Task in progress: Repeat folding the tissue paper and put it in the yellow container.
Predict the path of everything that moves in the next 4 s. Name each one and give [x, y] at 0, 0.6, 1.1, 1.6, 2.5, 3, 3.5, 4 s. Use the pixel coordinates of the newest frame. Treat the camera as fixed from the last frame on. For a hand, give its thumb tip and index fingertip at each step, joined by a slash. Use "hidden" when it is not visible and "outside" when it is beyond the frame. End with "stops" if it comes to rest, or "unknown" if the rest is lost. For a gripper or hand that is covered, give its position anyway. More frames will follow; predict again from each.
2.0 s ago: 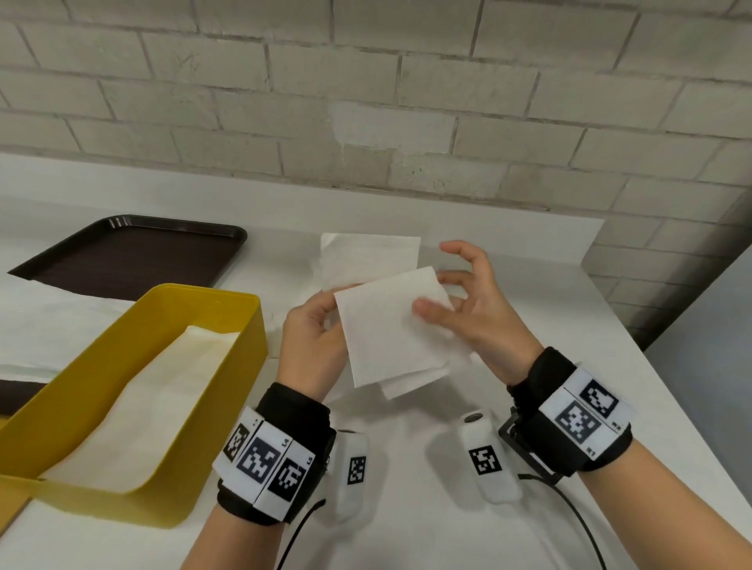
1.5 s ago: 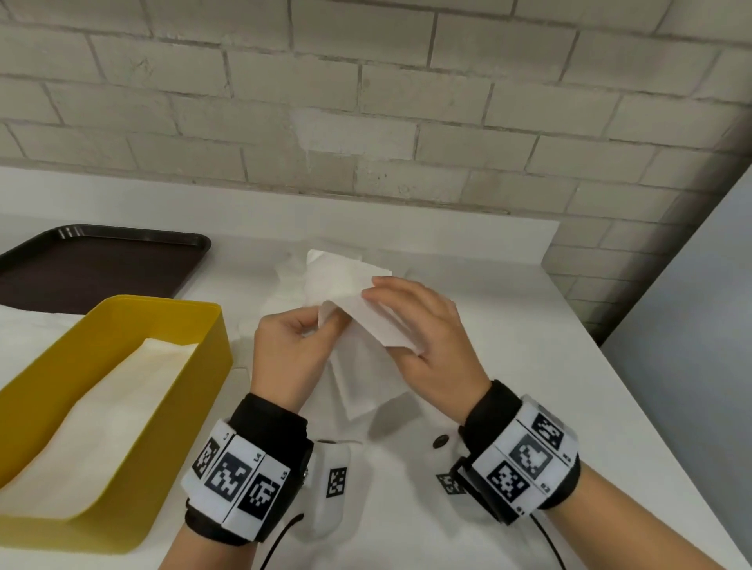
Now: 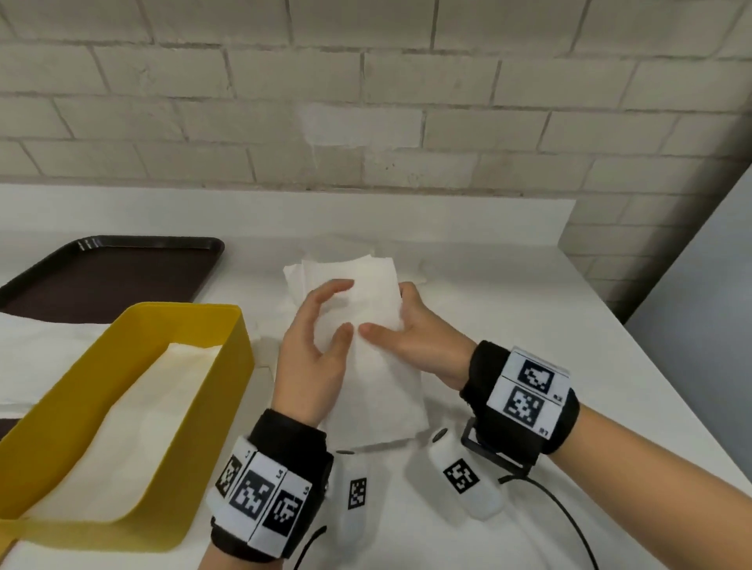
stack of white tissues: [362, 350] [325, 328] [321, 329] [364, 346] [357, 339] [356, 342] [363, 355] [349, 319]
white tissue sheet: hidden hidden [433, 268] [394, 295] [384, 317] [377, 333] [393, 309] [431, 305]
left hand: [350, 323]/[354, 279] [321, 317]/[328, 290] [317, 322]/[323, 292] [350, 291]/[374, 282] [329, 289]/[361, 296] [329, 294]/[365, 308] [333, 295]/[366, 296] [350, 284]/[365, 270]
right hand: [358, 319]/[376, 295] [437, 289]/[456, 282] [453, 252]/[455, 256] [421, 257]/[432, 245] [401, 277]/[396, 250] [391, 278]/[386, 277] [431, 247]/[428, 251] [474, 210]/[471, 215]

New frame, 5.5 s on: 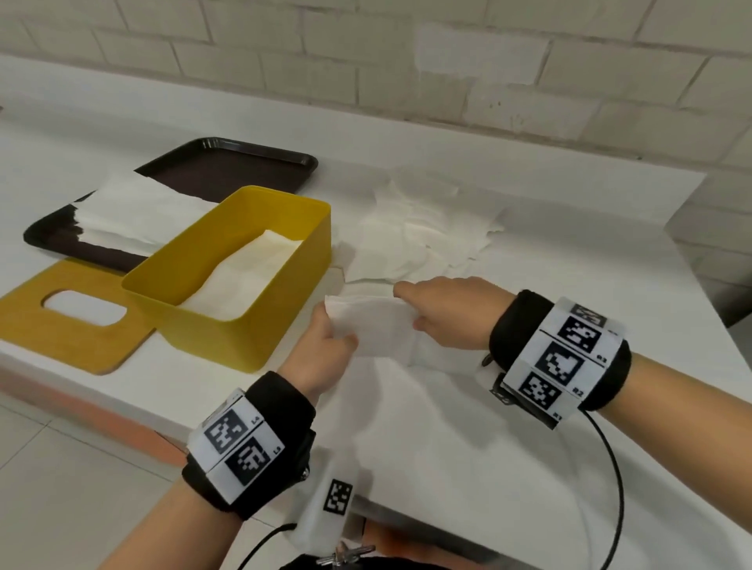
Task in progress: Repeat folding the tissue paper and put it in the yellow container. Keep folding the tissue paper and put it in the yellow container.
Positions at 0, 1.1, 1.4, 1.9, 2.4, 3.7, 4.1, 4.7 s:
stack of white tissues: [385, 329] [381, 331] [376, 324] [376, 240] [278, 234] [250, 276] [256, 283] [232, 282]
left hand: [352, 337]/[347, 292] [343, 325]/[346, 303] [352, 324]/[350, 297] [376, 273]/[322, 210] [270, 254]/[284, 220] [248, 322]/[237, 317] [236, 332]/[262, 314] [289, 217]/[299, 225]
right hand: [415, 313]/[396, 301] [412, 319]/[381, 297] [409, 309]/[378, 286] [398, 212]/[405, 179] [327, 160]/[310, 142] [277, 266]/[272, 247] [278, 267]/[251, 258] [401, 238]/[398, 239]

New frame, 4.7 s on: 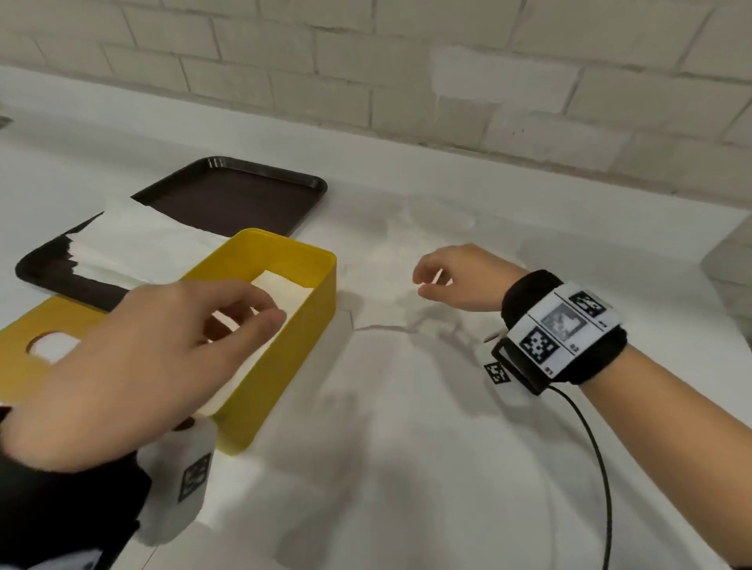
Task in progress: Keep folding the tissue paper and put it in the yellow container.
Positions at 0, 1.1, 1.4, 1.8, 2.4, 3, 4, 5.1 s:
stack of white tissues: hidden [429, 292] [456, 301] [465, 283] [406, 293] [411, 297] [445, 310] [427, 336]
left hand: [290, 314]/[303, 308] [410, 256]/[414, 270] [451, 249]/[437, 270] [455, 256]/[453, 237] [393, 249]/[399, 251] [391, 262]/[408, 260] [407, 247]/[439, 240] [401, 288]/[417, 271]
right hand: [416, 289]/[413, 287] [460, 269]/[464, 262] [484, 244]/[479, 257] [501, 228]/[489, 225] [467, 346]/[484, 323] [465, 349]/[480, 336] [475, 254]/[467, 266] [442, 323]/[429, 287]

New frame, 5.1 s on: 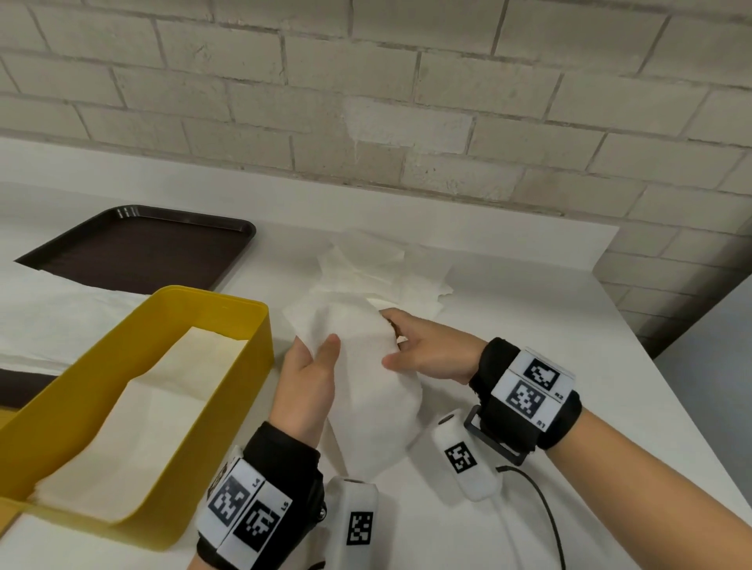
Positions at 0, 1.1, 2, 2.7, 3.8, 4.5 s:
stack of white tissues: [367, 376] [318, 353] [331, 330] [367, 344] [329, 343] [309, 345]
white tissue sheet: hidden hidden hidden hidden [367, 265] [380, 252]
left hand: [336, 332]/[350, 314] [287, 308]/[296, 298] [301, 288]/[316, 277] [333, 291]/[366, 288] [304, 307]/[312, 298] [282, 305]/[284, 296]
right hand: [380, 360]/[365, 326] [366, 263]/[361, 265] [431, 191]/[420, 217] [374, 271]/[375, 272] [382, 268]/[391, 248] [383, 232]/[382, 238]

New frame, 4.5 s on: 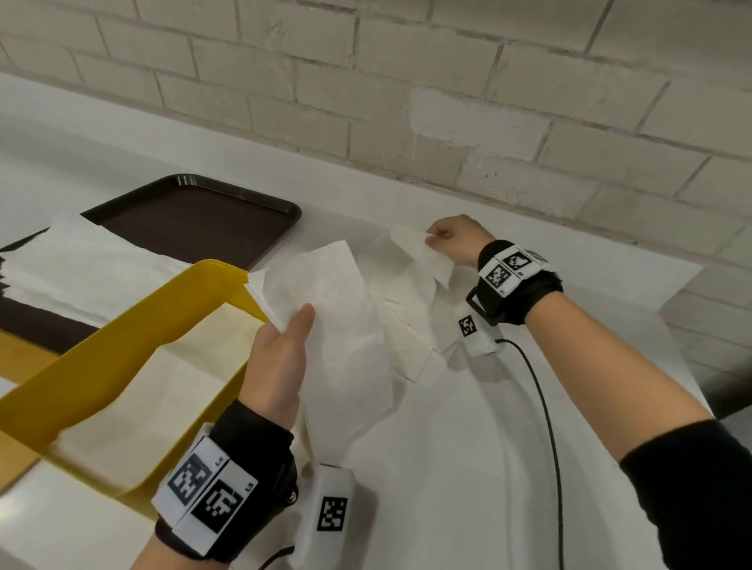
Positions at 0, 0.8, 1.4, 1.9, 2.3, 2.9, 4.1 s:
stack of white tissues: [335, 343] [400, 385] [404, 406] [404, 394] [410, 406] [425, 385] [406, 361]
white tissue sheet: [423, 255] [410, 316] [425, 355] [430, 324] [461, 339] [436, 364] hidden
left hand: [313, 298]/[318, 289] [355, 289]/[402, 302] [390, 321]/[416, 344] [367, 307]/[424, 331] [376, 307]/[429, 337] [407, 341]/[424, 350] [354, 306]/[389, 287]
right hand: [430, 235]/[428, 241] [436, 320]/[441, 277] [434, 306]/[429, 298] [473, 269]/[471, 281] [507, 275]/[506, 283] [488, 357]/[477, 340] [440, 335]/[456, 313]

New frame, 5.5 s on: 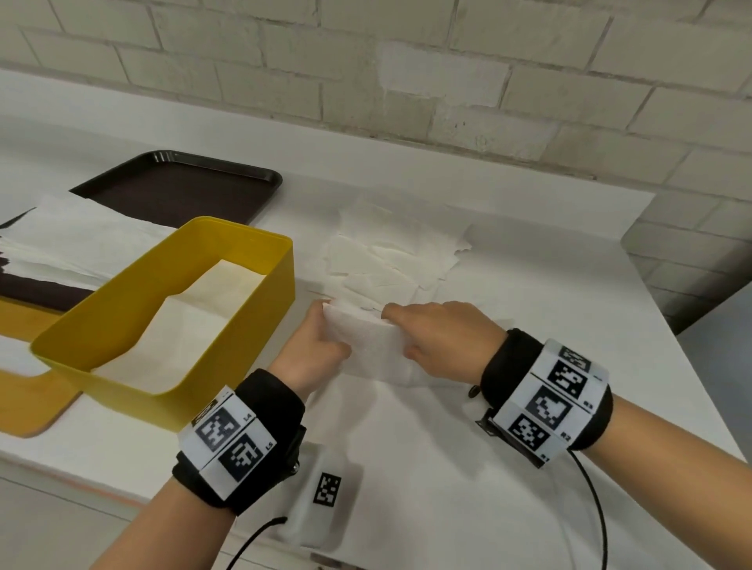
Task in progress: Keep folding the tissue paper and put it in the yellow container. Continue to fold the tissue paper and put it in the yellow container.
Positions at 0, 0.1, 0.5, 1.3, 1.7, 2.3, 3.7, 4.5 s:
stack of white tissues: [374, 346] [376, 345] [375, 338] [385, 336] [392, 302] [291, 311] [197, 322] [224, 277]
left hand: [357, 346]/[354, 311] [357, 340]/[359, 309] [352, 333]/[356, 305] [360, 330]/[357, 304] [376, 292]/[312, 248] [285, 313]/[312, 294] [196, 359]/[218, 356] [281, 241]/[284, 260]
right hand: [404, 338]/[377, 315] [406, 325]/[374, 310] [408, 327]/[380, 313] [410, 319]/[384, 295] [394, 271]/[402, 256] [328, 231]/[316, 217] [232, 286]/[220, 288] [394, 248]/[392, 255]

